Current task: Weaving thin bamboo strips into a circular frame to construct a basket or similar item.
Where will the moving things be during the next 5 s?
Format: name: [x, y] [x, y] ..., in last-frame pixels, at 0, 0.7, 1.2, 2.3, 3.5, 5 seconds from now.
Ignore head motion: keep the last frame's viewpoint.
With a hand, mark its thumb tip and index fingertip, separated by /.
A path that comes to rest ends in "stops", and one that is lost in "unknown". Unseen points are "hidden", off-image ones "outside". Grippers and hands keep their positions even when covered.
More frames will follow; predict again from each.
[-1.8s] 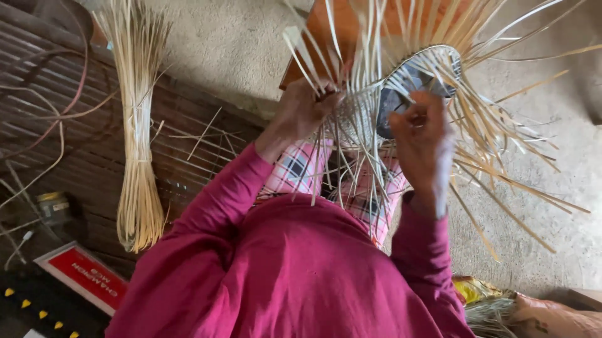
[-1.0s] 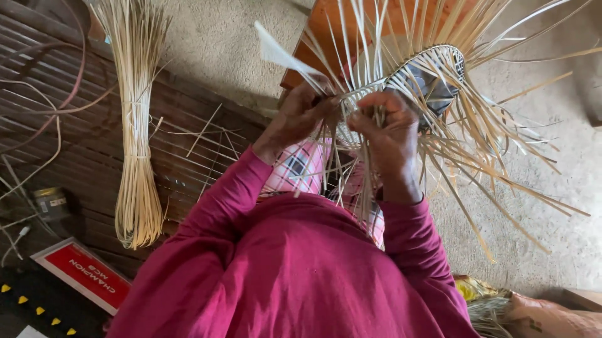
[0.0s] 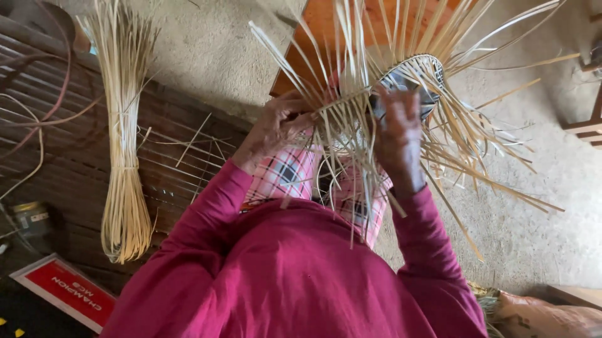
left hand: [319, 117]/[318, 125] [306, 120]/[306, 107] [313, 108]/[318, 109] [317, 104]/[318, 109] [322, 111]/[327, 94] [330, 100]/[332, 99]
right hand: [364, 111]/[378, 86] [313, 108]/[317, 104] [318, 91]/[316, 97] [328, 105]/[329, 100] [331, 97]/[325, 91] [335, 79]/[323, 81]

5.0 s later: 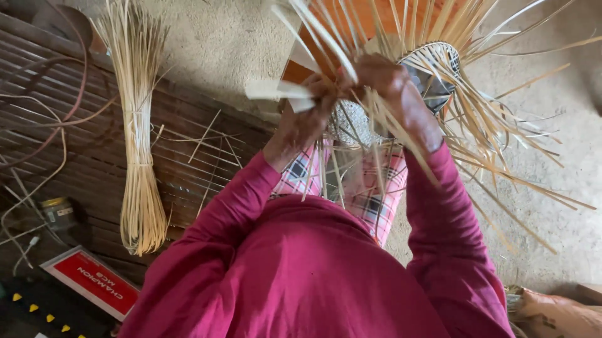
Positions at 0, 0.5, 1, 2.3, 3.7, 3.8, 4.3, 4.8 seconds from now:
left hand: [343, 95]/[345, 95] [341, 107]/[351, 82] [348, 91]/[349, 82] [352, 83]/[341, 99] [360, 85]/[363, 79] [361, 85]/[367, 74] [368, 79]/[369, 83] [360, 78]/[364, 75]
right hand: [349, 74]/[336, 76] [351, 71]/[357, 84] [344, 75]/[344, 75] [368, 78]/[374, 79] [370, 70]/[371, 79] [369, 62]/[367, 67] [379, 70]/[375, 79] [379, 78]/[382, 94]

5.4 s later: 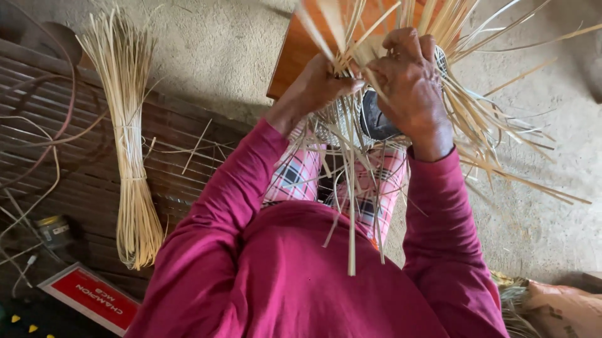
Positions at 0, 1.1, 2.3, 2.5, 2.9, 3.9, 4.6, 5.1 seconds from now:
left hand: [359, 84]/[360, 77] [361, 86]/[361, 75] [362, 89]/[362, 76] [367, 87]/[372, 68] [358, 74]/[360, 67] [325, 86]/[328, 79] [297, 92]/[288, 104] [307, 113]/[305, 124]
right hand: [364, 65]/[367, 71] [397, 93]/[379, 83] unknown

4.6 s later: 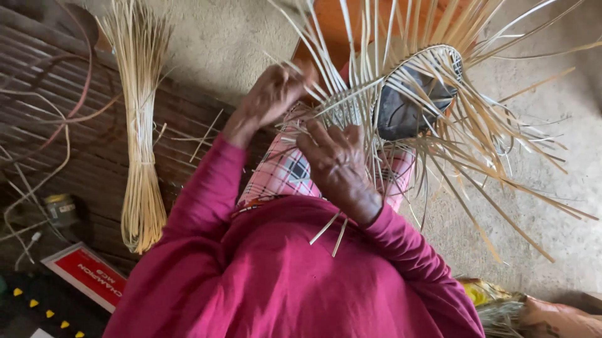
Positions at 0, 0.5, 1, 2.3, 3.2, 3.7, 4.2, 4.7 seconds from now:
left hand: [312, 86]/[302, 98] [321, 107]/[318, 118] [323, 109]/[325, 113] [327, 106]/[327, 114] [335, 104]/[337, 104] [337, 103]/[341, 101] [341, 103]/[344, 94] [344, 94]/[341, 99]
right hand: [316, 144]/[305, 144] [403, 107]/[398, 99] [354, 95]/[343, 94] [339, 113]/[333, 107] [333, 94]/[340, 91] [344, 92]/[348, 91] [345, 87]/[352, 94] [348, 94]/[356, 99]

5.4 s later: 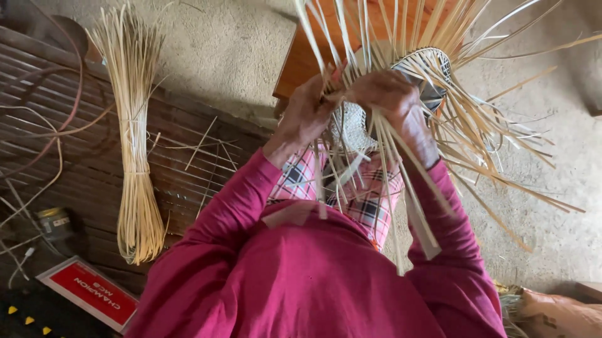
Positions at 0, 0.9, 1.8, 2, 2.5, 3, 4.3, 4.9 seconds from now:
left hand: [337, 95]/[343, 98] [346, 99]/[348, 88] [350, 91]/[349, 93] [354, 93]/[357, 83] [350, 87]/[351, 86] [359, 85]/[356, 90] [365, 74]/[343, 78] [367, 86]/[366, 86]
right hand: [348, 88]/[353, 89] [382, 81]/[371, 95] [368, 80]/[368, 93] [370, 67]/[370, 69] [375, 63]/[376, 60] [372, 80]/[370, 84] [365, 98]/[369, 99] [373, 68]/[378, 70]

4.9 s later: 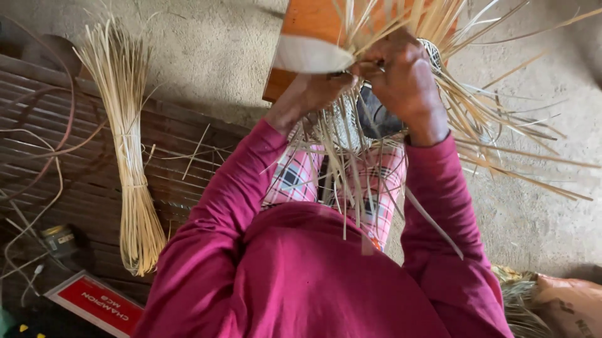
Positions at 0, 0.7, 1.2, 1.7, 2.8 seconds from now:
partly woven bamboo basket: [380, 94] [396, 88] [396, 87] [384, 88] [389, 105]
left hand: [357, 80]/[356, 80] [364, 77]/[363, 66] [356, 63]/[335, 73] [336, 53]/[315, 68] [297, 103]/[287, 78]
right hand: [360, 63]/[365, 64] [364, 127]/[364, 131] [361, 126]/[343, 127] [326, 157]/[321, 150] [350, 167]/[344, 151]

